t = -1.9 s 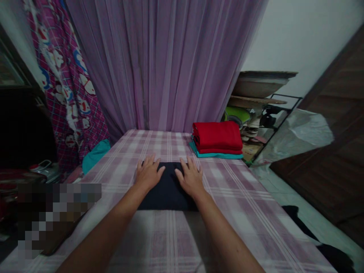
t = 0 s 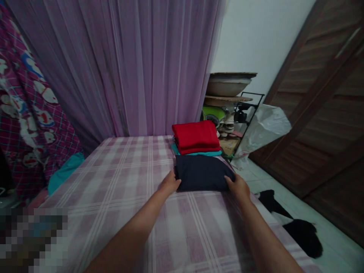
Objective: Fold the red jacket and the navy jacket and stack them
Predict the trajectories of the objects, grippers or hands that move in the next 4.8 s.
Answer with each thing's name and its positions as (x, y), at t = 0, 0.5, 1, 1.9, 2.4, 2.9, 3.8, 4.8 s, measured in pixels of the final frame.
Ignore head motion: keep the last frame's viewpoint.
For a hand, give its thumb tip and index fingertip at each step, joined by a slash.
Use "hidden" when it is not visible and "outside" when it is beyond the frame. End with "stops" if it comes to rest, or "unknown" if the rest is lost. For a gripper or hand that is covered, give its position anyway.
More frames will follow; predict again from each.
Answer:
folded navy jacket: (204, 173) (209, 174) (208, 179) stops
smartphone with lit screen: (14, 267) (14, 267) (19, 262) outside outside outside outside outside
left hand: (182, 181)/(178, 170) (103, 208)/(104, 196) (41, 259)/(25, 245) (85, 255)/(123, 240) (103, 256)/(129, 246) (105, 258)/(133, 247) (95, 264)/(129, 239) (99, 257)/(133, 239)
right hand: (227, 175)/(233, 172) (198, 183)/(197, 173) (197, 225)/(195, 211) (185, 264)/(179, 246) outside outside outside outside

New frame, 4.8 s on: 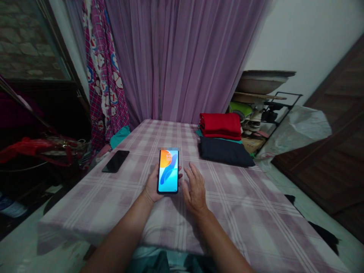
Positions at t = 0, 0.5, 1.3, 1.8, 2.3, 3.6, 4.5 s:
left hand: (159, 163)/(175, 163) (162, 163)/(176, 162) (163, 164)/(179, 164) (167, 166)/(182, 168) (163, 164)/(179, 166) stops
right hand: (185, 182)/(185, 168) (187, 184)/(183, 175) (179, 188)/(177, 176) (178, 185)/(177, 174) (181, 187)/(176, 184) (180, 189)/(174, 181) (177, 190)/(171, 182)

